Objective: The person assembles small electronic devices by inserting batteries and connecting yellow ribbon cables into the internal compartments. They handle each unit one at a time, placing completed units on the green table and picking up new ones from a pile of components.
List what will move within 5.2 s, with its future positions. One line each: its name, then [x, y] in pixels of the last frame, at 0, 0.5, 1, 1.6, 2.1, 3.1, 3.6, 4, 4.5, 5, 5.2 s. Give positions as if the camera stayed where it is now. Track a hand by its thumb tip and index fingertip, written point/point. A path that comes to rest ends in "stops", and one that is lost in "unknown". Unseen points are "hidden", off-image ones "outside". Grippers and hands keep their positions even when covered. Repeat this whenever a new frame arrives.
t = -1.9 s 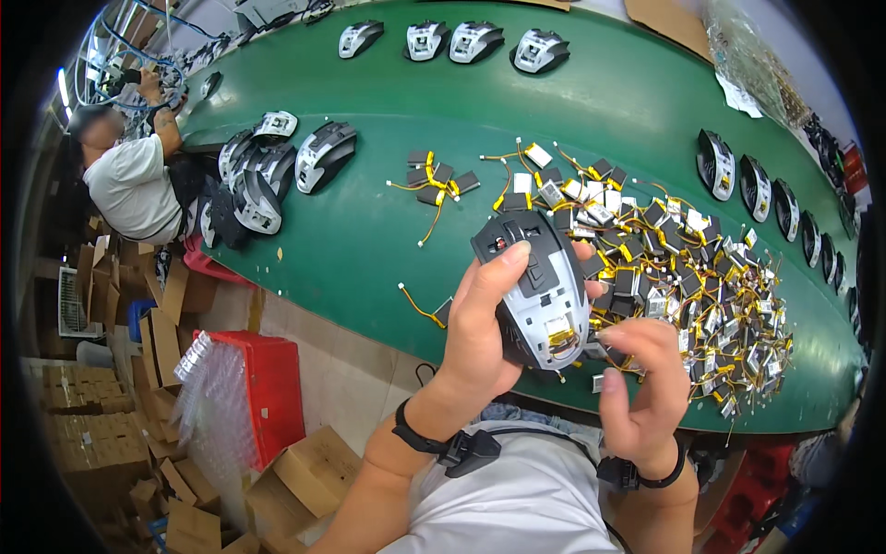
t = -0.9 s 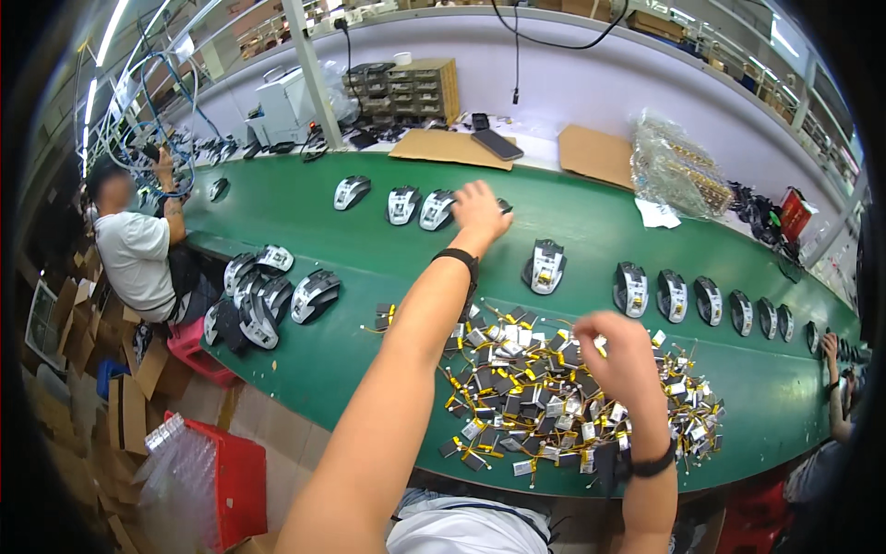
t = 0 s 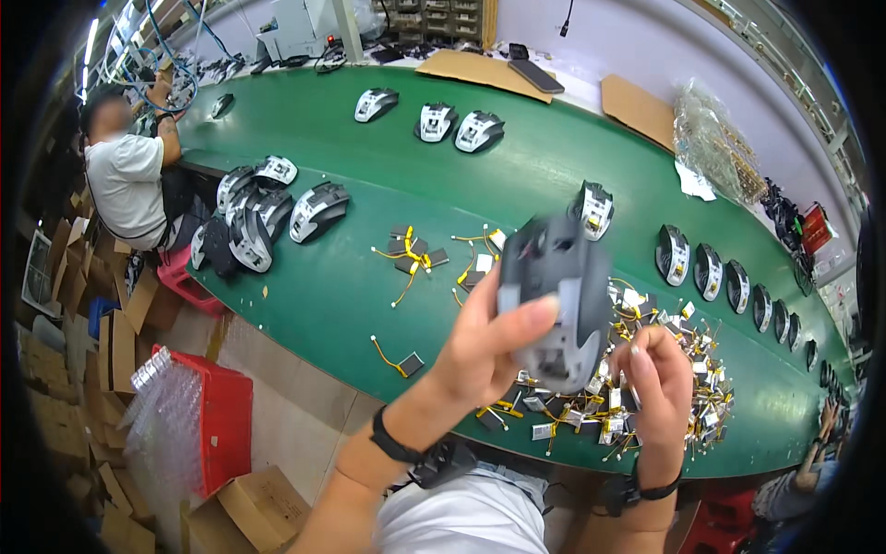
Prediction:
black and silver computer mouse: [556, 301] [532, 354] [524, 356] [517, 355] [516, 349] [476, 365] [480, 389] [455, 334] [490, 342] [516, 357] [513, 355]
small battery with yellow tape and wires: [626, 395] [546, 426] [541, 425] [537, 426] [537, 427] hidden hidden [545, 427] [518, 395] [533, 412] [535, 403]
left hand: [545, 297]/[567, 254] [488, 312]/[542, 295] [485, 310]/[541, 306] [480, 301]/[542, 305] [476, 310]/[532, 311] [430, 365]/[489, 304] [451, 368]/[488, 318] [392, 315]/[474, 291] [436, 306]/[510, 299] [467, 319]/[527, 321] [467, 321]/[525, 317]
right hand: [635, 351]/[631, 354] [570, 409]/[574, 397] [570, 419]/[568, 400] [565, 416]/[558, 396] [552, 408]/[544, 402] [507, 419]/[503, 398] [506, 421]/[499, 403] [526, 434]/[538, 394] [507, 406]/[530, 371] [518, 422]/[534, 405] [527, 405]/[547, 400]

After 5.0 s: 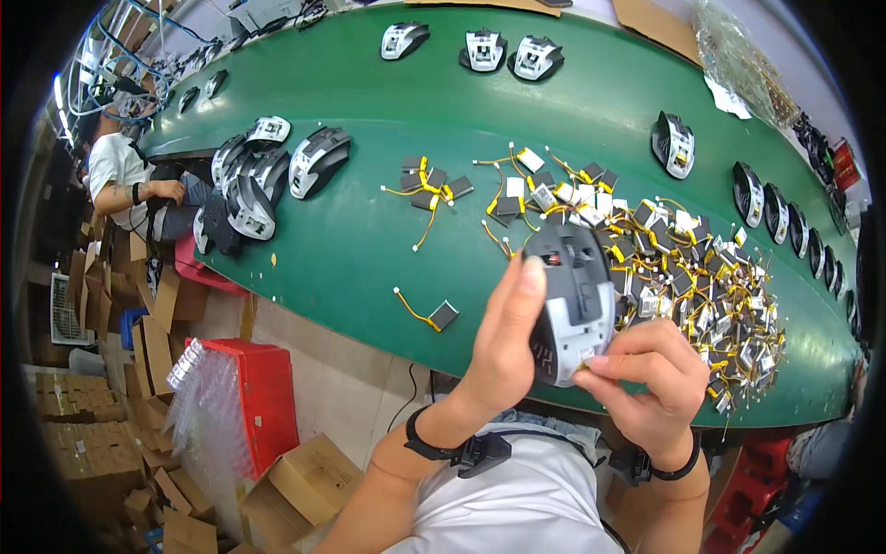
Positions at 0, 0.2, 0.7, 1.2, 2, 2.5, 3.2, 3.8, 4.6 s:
black and silver computer mouse: [569, 301] [565, 298] [554, 296] [562, 299] [632, 86] [667, 139] stops
black and silver computer mouse: [534, 58] [534, 58] [534, 58] [534, 58] [534, 58] [534, 58] [611, 41] [583, 303] [561, 330]
small battery with yellow tape and wires: [590, 364] [591, 353] [588, 350] [586, 348] [639, 112] [671, 151] stops
small battery with yellow tape and wires: hidden hidden hidden hidden hidden hidden [696, 315] [635, 383] hidden
left hand: [506, 259]/[578, 256] [507, 262]/[575, 250] [483, 262]/[569, 250] [489, 256]/[576, 245] [628, 59]/[625, 70] [604, 81]/[581, 51] [577, 71]/[544, 54] [547, 276]/[592, 250] [524, 272]/[586, 259]
right hand: [576, 381]/[596, 363] [586, 361]/[611, 354] [590, 368]/[604, 360] [596, 373]/[594, 359] [735, 314]/[739, 304] [702, 332]/[712, 311] [706, 286]/[704, 274] [652, 378]/[659, 368] [618, 394]/[615, 378]

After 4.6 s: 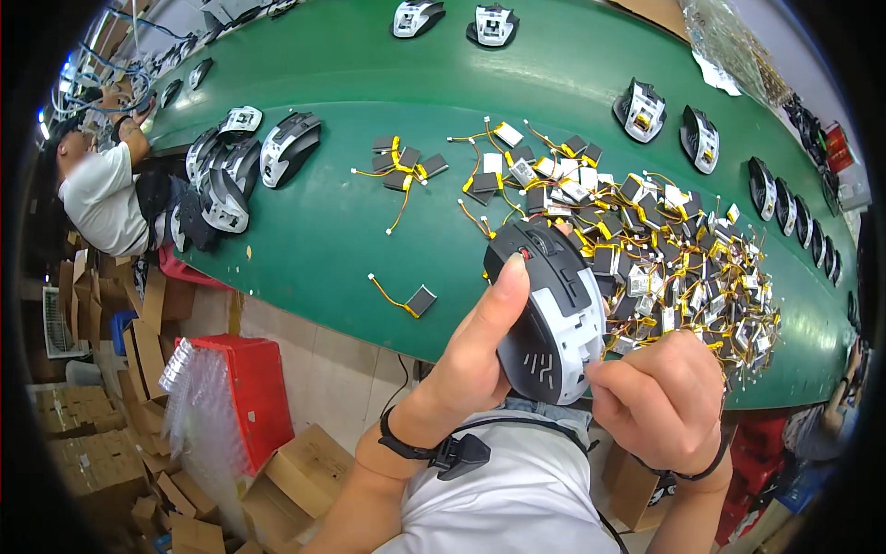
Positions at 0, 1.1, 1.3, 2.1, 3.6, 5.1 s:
black and silver computer mouse: [545, 313] [522, 295] [496, 310] [494, 360] [517, 308] [533, 308]
small battery with yellow tape and wires: hidden [588, 365] [610, 389] hidden [547, 370] [567, 351]
left hand: [501, 250]/[571, 235] [456, 251]/[546, 222] [451, 326]/[509, 194] [476, 445]/[501, 233] [455, 255]/[545, 238] [460, 258]/[554, 234]
right hand: [610, 381]/[606, 364] [577, 386]/[575, 366] [581, 383]/[596, 321] [548, 396]/[544, 344] [539, 393]/[557, 347] [577, 386]/[572, 370]

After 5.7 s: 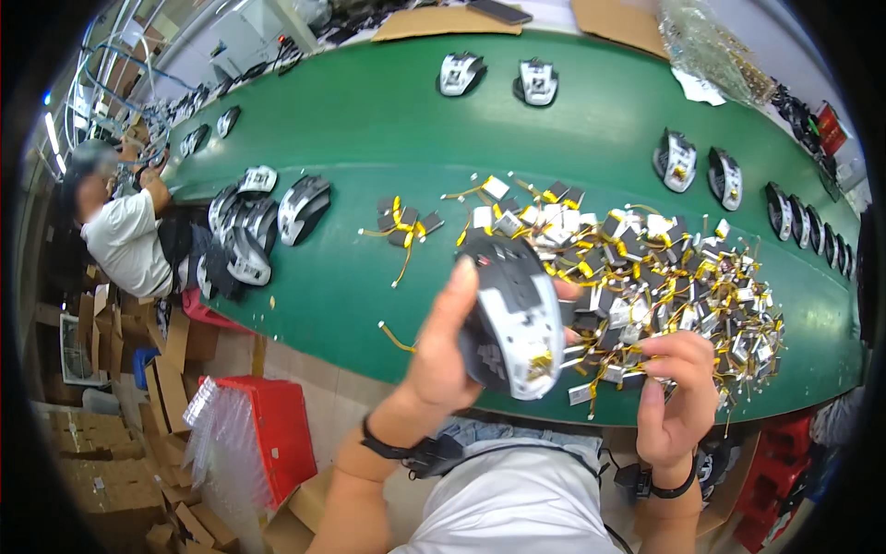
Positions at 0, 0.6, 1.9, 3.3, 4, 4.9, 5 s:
black and silver computer mouse: [511, 316] [591, 139] [650, 164] stops
black and silver computer mouse: [536, 82] [536, 82] [567, 172] [552, 331] [541, 325] [517, 347] [511, 350]
small battery with yellow tape and wires: [540, 364] [598, 158] [657, 180] stops
left hand: [453, 252]/[535, 244] [590, 109]/[592, 109] [599, 222]/[619, 130] [493, 285]/[570, 269] [473, 284]/[556, 277] [442, 362]/[510, 252] [443, 367]/[506, 254]
right hand: [649, 378]/[652, 367] [723, 292]/[730, 276] [756, 263]/[753, 263] [605, 403]/[598, 385] [587, 385]/[580, 372] [569, 396]/[564, 366] [563, 400]/[553, 373]

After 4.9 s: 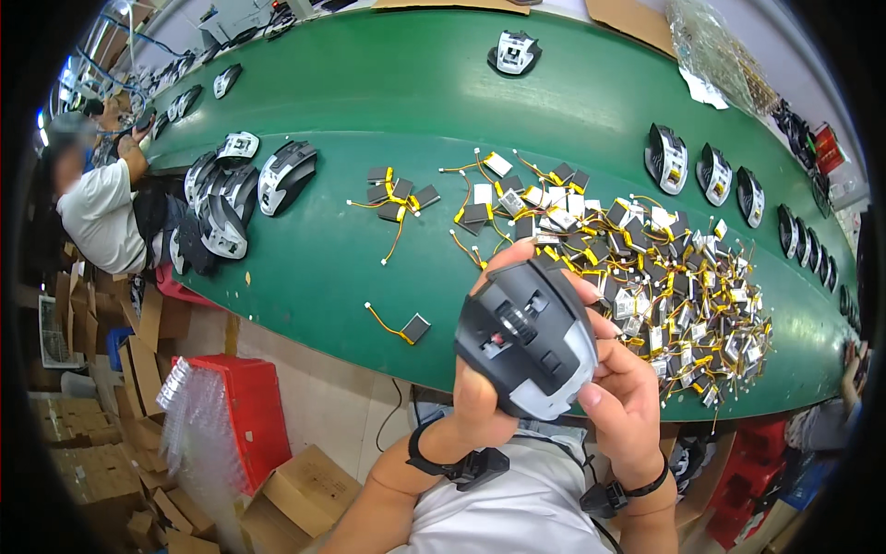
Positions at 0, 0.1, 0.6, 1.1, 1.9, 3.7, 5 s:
black and silver computer mouse: [527, 339] [521, 342] [532, 371] [514, 320] [532, 314] [534, 323] [524, 321]
small battery with yellow tape and wires: hidden hidden hidden [630, 380] [566, 371] [570, 363] [556, 360]
left hand: [465, 359]/[527, 236] [467, 366]/[524, 238] [482, 424]/[539, 262] [439, 317]/[519, 228] [471, 270]/[549, 249] [468, 283]/[544, 258] [454, 281]/[540, 259]
right hand: [579, 392]/[572, 361] [572, 397]/[560, 367] [567, 404]/[552, 326] [619, 394]/[636, 348] [563, 391]/[575, 349] [575, 394]/[572, 371] [576, 402]/[558, 374]

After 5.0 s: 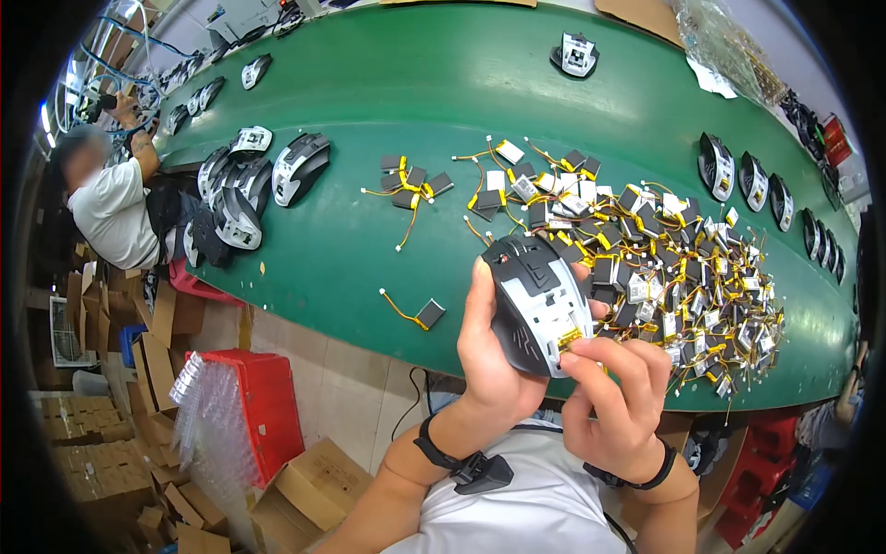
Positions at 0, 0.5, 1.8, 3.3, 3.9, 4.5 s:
black and silver computer mouse: [539, 305] [542, 303] [674, 143] stops
black and silver computer mouse: [574, 55] [574, 55] [598, 50] [602, 288] [566, 317] [554, 309]
small battery with yellow tape and wires: [570, 341] [572, 344] [678, 156] stops
small battery with yellow tape and wires: hidden hidden hidden [605, 374] [606, 393] hidden
left hand: [469, 264]/[553, 243] [467, 259]/[552, 232] [609, 59]/[561, 29] [556, 290]/[578, 248] [506, 274]/[593, 259] [509, 279]/[573, 257]
right hand: [590, 387]/[573, 357] [594, 386]/[576, 364] [709, 280]/[714, 276] [635, 364]/[650, 353] [614, 388]/[621, 379] [610, 381]/[602, 368]

